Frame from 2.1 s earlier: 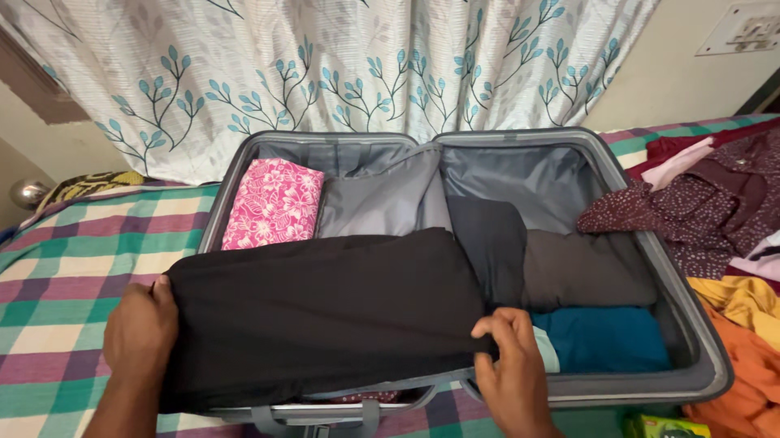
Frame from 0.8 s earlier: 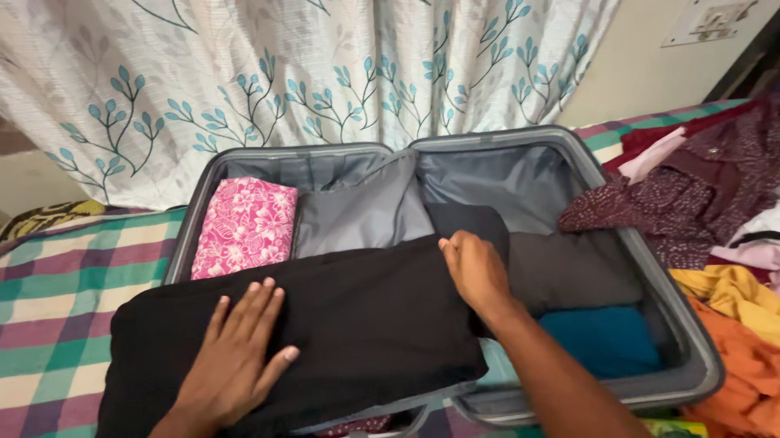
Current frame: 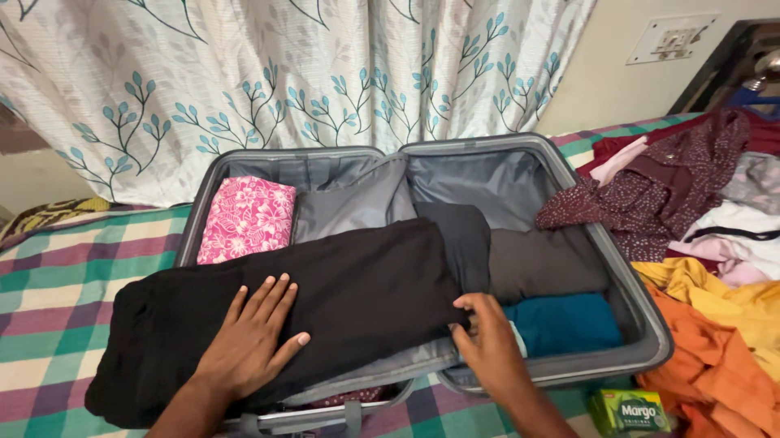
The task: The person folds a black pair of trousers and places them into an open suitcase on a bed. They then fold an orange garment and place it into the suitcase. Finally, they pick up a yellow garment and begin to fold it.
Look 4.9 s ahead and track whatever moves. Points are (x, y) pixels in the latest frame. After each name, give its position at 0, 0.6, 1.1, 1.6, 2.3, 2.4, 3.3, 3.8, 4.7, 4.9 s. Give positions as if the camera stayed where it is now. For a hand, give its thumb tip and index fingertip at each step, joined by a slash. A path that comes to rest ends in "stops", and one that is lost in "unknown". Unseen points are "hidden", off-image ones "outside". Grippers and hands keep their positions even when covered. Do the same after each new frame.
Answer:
black trousers: (286, 316) (284, 329) (279, 323) (294, 321) (344, 310) (335, 308) (266, 325) (276, 334) (301, 328) (310, 335)
left hand: (304, 339)/(293, 285) (305, 322)/(285, 280) (310, 327)/(280, 281) (312, 330)/(275, 281) (320, 330)/(288, 284) (315, 318)/(287, 278) (204, 307)/(183, 305) (349, 277)/(337, 242) (332, 221)/(323, 218) (345, 225)/(337, 225)
right hand: (452, 327)/(458, 304) (396, 321)/(403, 287) (407, 304)/(428, 269) (447, 280)/(449, 287) (481, 237)/(473, 228) (453, 221)/(450, 208) (337, 377)/(330, 338) (353, 386)/(333, 368) (336, 396)/(345, 377) (358, 392)/(356, 377)

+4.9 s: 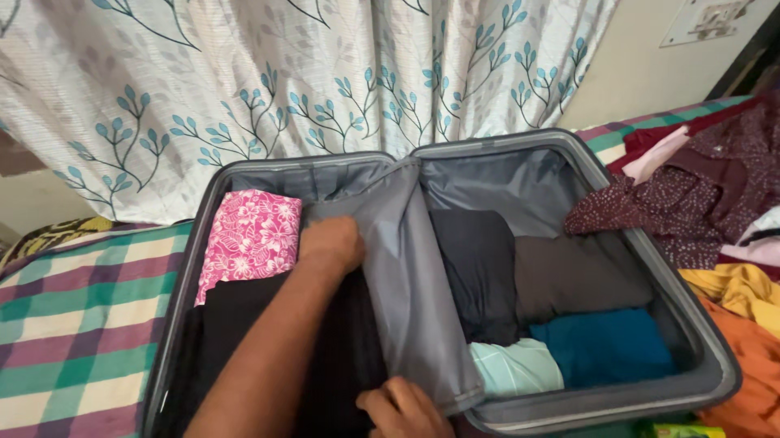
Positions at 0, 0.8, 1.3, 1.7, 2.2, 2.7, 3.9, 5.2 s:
black trousers: (317, 359) (304, 355) (299, 356) (291, 356) (283, 348) (288, 338) (300, 351) (290, 326)
left hand: (353, 236)/(345, 236) (282, 327)/(240, 291) (227, 320)/(192, 319) (205, 319)/(195, 341) (239, 324)/(193, 295) (304, 344)/(271, 296) (280, 334)/(238, 298) (235, 313)/(284, 307)
right hand: (370, 423)/(368, 405) outside/(345, 371) (377, 420)/(388, 366) (391, 421)/(380, 401) (363, 409)/(366, 394) (310, 338)/(314, 291) (355, 345)/(381, 294) (277, 403)/(264, 344)

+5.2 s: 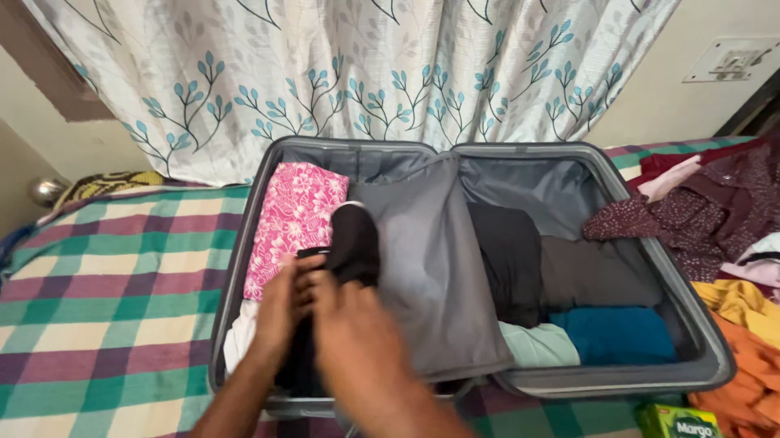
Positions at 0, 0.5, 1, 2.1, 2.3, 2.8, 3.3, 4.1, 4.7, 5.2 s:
black trousers: (341, 274) (315, 294) (321, 299) (327, 290) (338, 287) (337, 293) (337, 293) (332, 271) (446, 284) (543, 192)
left hand: (291, 258)/(327, 261) (288, 261)/(305, 274) (293, 242)/(284, 274) (341, 261)/(302, 228) (360, 263)/(322, 222) (343, 214)/(332, 217) (331, 228)/(305, 215) (305, 250)/(298, 279) (440, 307)/(446, 293) (549, 183)/(528, 194)
right hand: (336, 333)/(328, 281) (332, 379)/(331, 316) (318, 401)/(303, 360) (321, 335)/(349, 276) (315, 349)/(328, 305) (320, 375)/(328, 330) (323, 367)/(345, 320) (348, 295)/(339, 269) (476, 307)/(457, 301) (610, 234)/(588, 230)

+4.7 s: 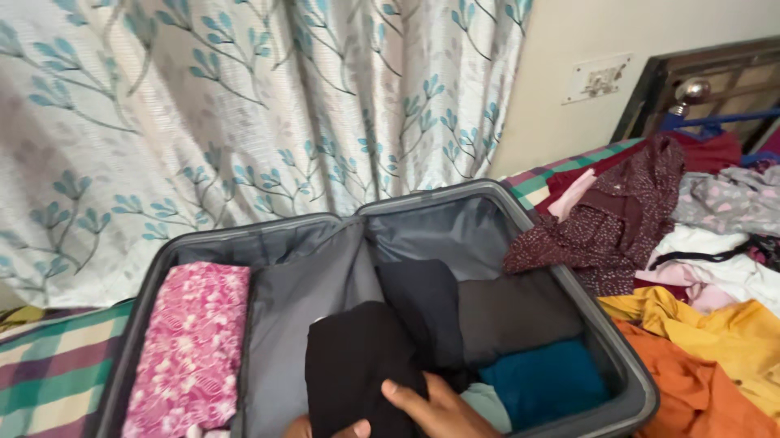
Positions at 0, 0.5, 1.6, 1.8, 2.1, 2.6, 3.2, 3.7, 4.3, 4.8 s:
black trousers: (363, 371) (455, 243) (473, 212) (460, 223) (467, 232) (474, 213) (502, 238) (488, 226) (485, 229) (480, 226)
left hand: (352, 405)/(367, 379) (446, 238)/(437, 248) (444, 220)/(417, 213) (427, 225)/(412, 236) (437, 229)/(436, 220) (458, 189)/(461, 178) (489, 231)/(475, 199) (498, 254)/(469, 225) (488, 259)/(472, 227) (470, 244)/(465, 213)
right hand: (396, 393)/(384, 384) (517, 279)/(504, 274) (490, 234)/(502, 207) (491, 221)/(511, 198) (488, 250)/(505, 217) (478, 223)/(502, 202) (499, 252)/(511, 237) (501, 217)/(500, 194) (480, 237)/(473, 211) (471, 238)/(475, 206)

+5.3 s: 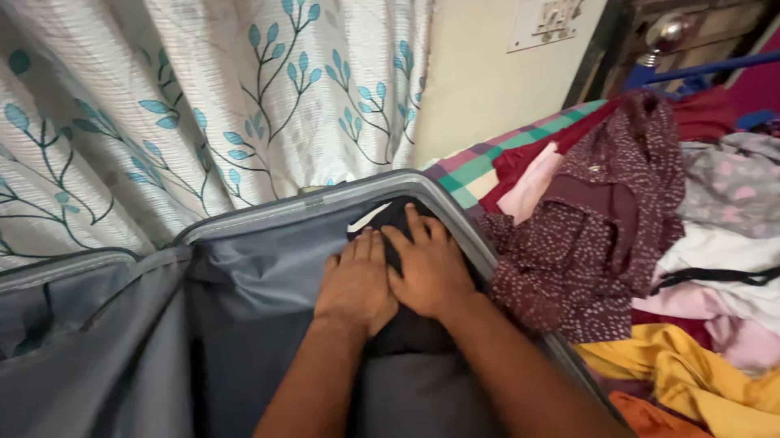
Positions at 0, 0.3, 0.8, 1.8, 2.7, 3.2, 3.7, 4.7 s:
black trousers: (396, 268) (400, 264) (408, 262) (413, 264) (420, 275) (420, 275) hidden hidden
left hand: (388, 277)/(376, 232) (387, 285)/(371, 236) (394, 350)/(373, 274) (405, 369)/(402, 358) outside outside unknown
right hand: (391, 271)/(390, 226) (400, 299)/(402, 241) (417, 307)/(406, 257) (410, 324)/(420, 277) outside unknown

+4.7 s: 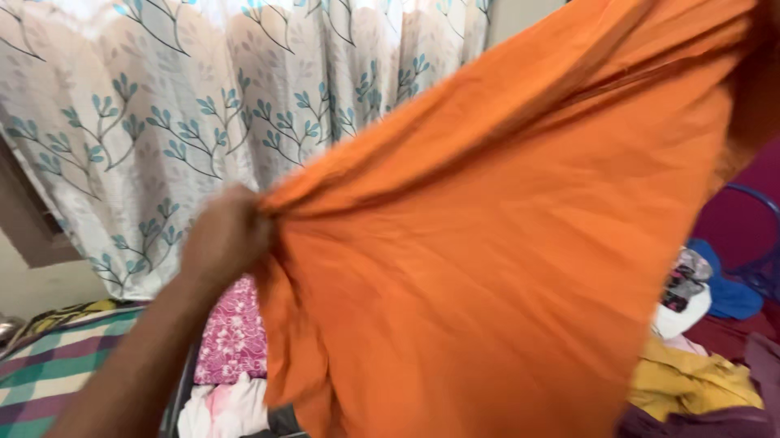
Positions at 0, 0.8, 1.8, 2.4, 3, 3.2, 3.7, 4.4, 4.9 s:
orange garment: (500, 255) (366, 181) (368, 335) (368, 368) (363, 366) (368, 368) (368, 351) (368, 353) (358, 321)
left hand: (264, 219)/(268, 209) (141, 122)/(119, 103) outside/(163, 410) outside outside outside outside outside (111, 363)/(105, 379)
right hand: (633, 34)/(622, 2) (578, 66)/(582, 52) (576, 344)/(565, 329) (614, 383)/(604, 370) (560, 427)/(561, 435) (581, 412)/(583, 413) (636, 368)/(622, 357) (652, 364)/(640, 341) (549, 245)/(543, 252)

